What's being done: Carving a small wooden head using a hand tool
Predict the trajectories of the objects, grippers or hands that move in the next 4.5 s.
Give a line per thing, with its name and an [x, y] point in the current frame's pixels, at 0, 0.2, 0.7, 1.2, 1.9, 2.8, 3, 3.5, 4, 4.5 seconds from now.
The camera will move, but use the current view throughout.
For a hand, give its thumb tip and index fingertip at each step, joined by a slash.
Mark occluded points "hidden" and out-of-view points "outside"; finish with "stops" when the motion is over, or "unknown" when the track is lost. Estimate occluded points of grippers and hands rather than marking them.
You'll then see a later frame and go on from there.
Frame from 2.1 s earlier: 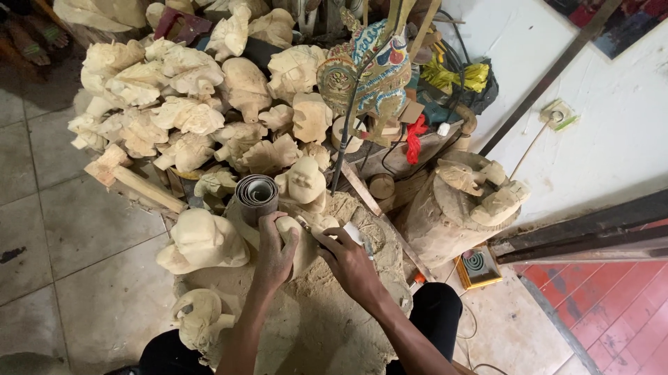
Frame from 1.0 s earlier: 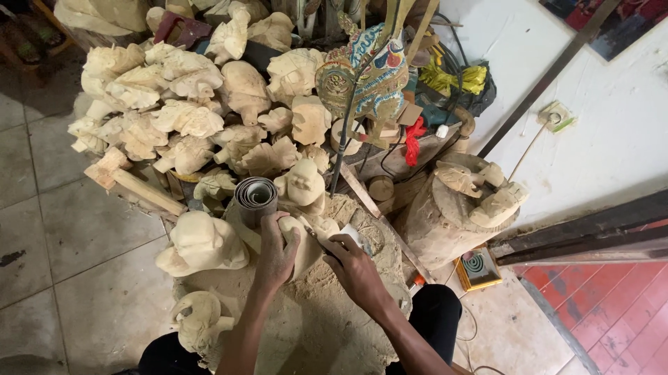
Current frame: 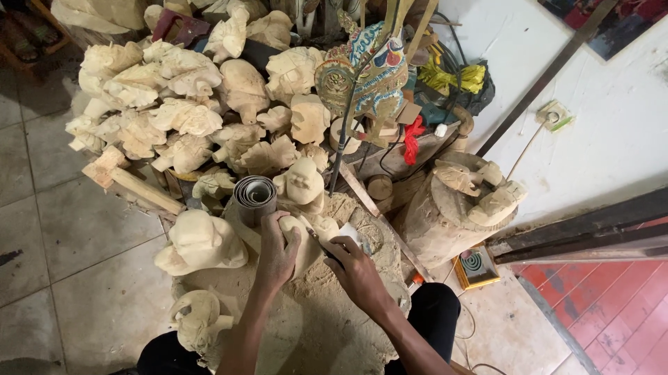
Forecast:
left hand: [295, 229]/[287, 215] [296, 229]/[289, 215] [297, 230]/[290, 216] [295, 229]/[288, 215] [284, 226]/[277, 213] [283, 226]/[278, 212] [284, 229]/[276, 215] stops
right hand: [326, 259]/[323, 240] [324, 256]/[322, 238] [327, 259]/[324, 240] [329, 265]/[326, 247] [324, 269]/[320, 254] [319, 263]/[316, 251] stops

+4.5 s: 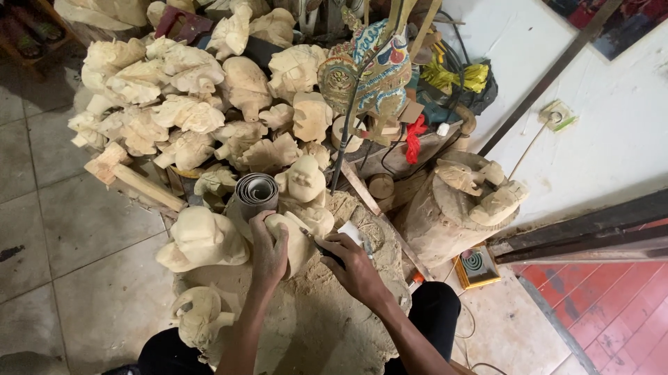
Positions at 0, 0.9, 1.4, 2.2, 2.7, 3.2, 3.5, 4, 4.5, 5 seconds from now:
black corded rotary carving tool: [327, 252] [321, 240] [321, 241] [320, 245] [323, 254] [324, 253] [327, 255] [329, 254] stops
left hand: [280, 224]/[272, 211] [289, 227]/[280, 212] [287, 227]/[278, 212] [284, 227]/[275, 214] [281, 227]/[269, 215] [283, 225]/[269, 216] [282, 223]/[273, 214] [303, 247]/[282, 213] [313, 263]/[290, 217] [316, 259]/[289, 221]
right hand: [320, 259]/[318, 243] [313, 245]/[310, 232] [312, 245]/[308, 232] [315, 250]/[310, 232] [317, 260]/[316, 242] [318, 258]/[316, 238] [319, 258]/[315, 239] [317, 259]/[313, 244] [321, 255]/[318, 239] [321, 258]/[318, 241]

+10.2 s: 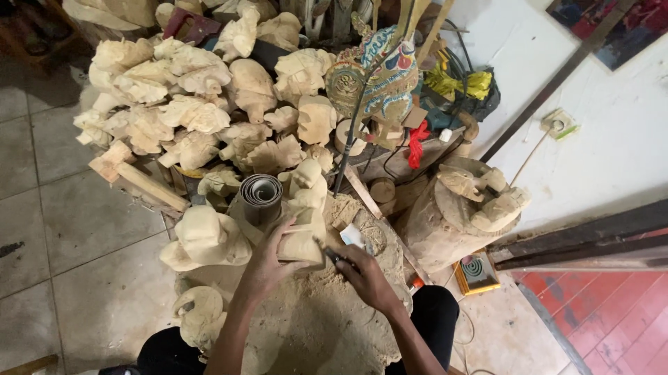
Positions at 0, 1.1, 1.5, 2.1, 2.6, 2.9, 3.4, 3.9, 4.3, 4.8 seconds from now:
pale wooden carved bust: [302, 240] [300, 236] [300, 235] [301, 241] [304, 241] [314, 242] [311, 244] [296, 260] [312, 244] [310, 244]
black corded rotary carving tool: [341, 260] [335, 266] [338, 260] [340, 255] [340, 258] [348, 249] [344, 253] [341, 258] [348, 273] [345, 270]
left hand: [310, 266]/[295, 217] [318, 261]/[291, 221] [319, 259]/[297, 212] [319, 266]/[297, 225] [324, 264]/[302, 222] [321, 259]/[308, 226] [326, 263]/[306, 229] [294, 225]/[281, 221] [318, 273]/[293, 214] [312, 283]/[291, 229]
right hand: [338, 263]/[328, 249] [329, 270]/[323, 251] [327, 265]/[324, 250] [328, 257]/[325, 246] [328, 262]/[325, 248] [341, 255]/[338, 239] [337, 259]/[334, 241] [336, 253]/[330, 229] [343, 245]/[339, 234] [341, 246]/[338, 233]

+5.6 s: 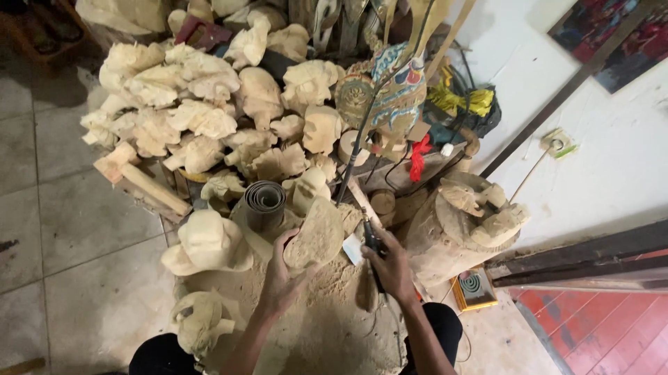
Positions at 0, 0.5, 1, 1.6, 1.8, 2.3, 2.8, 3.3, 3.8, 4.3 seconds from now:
black corded rotary carving tool: [374, 245] [370, 231] [362, 222] [369, 232] [371, 236] [374, 247] [372, 256] [372, 255] [369, 261] [363, 270]
left hand: [316, 263]/[299, 231] [315, 264]/[314, 227] [315, 259]/[304, 219] stops
right hand: [362, 248]/[371, 221] [363, 233]/[356, 213] [360, 232]/[352, 222] [366, 241]/[359, 229] [370, 243]/[362, 230] [370, 254]/[362, 242] [368, 260]/[358, 244] [369, 261]/[360, 245] [364, 267]/[357, 251] [357, 276]/[347, 261]

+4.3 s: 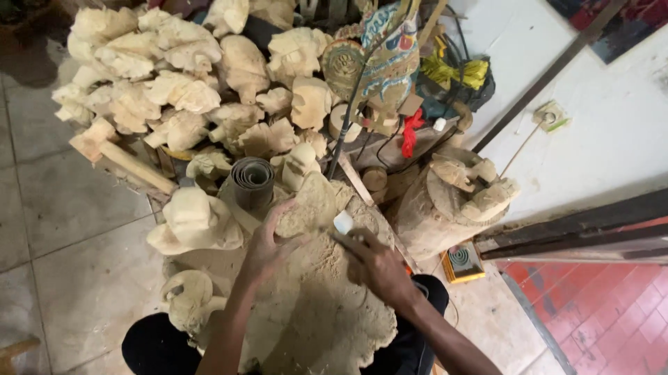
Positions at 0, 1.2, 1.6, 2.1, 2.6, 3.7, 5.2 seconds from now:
black corded rotary carving tool: [352, 248] [352, 236] [358, 232] [351, 238] [347, 239] [344, 213] [353, 201]
left hand: [311, 235]/[293, 198] [304, 239]/[295, 200] [298, 244]/[295, 201] [298, 242]/[295, 200] [304, 241]/[297, 198] [315, 240]/[299, 203] [314, 244]/[298, 206]
right hand: [345, 254]/[336, 240] [347, 241]/[340, 226] [352, 237]/[344, 222] [349, 245]/[340, 229] [344, 249]/[337, 234] [339, 219]/[336, 212] [349, 208]/[346, 200]

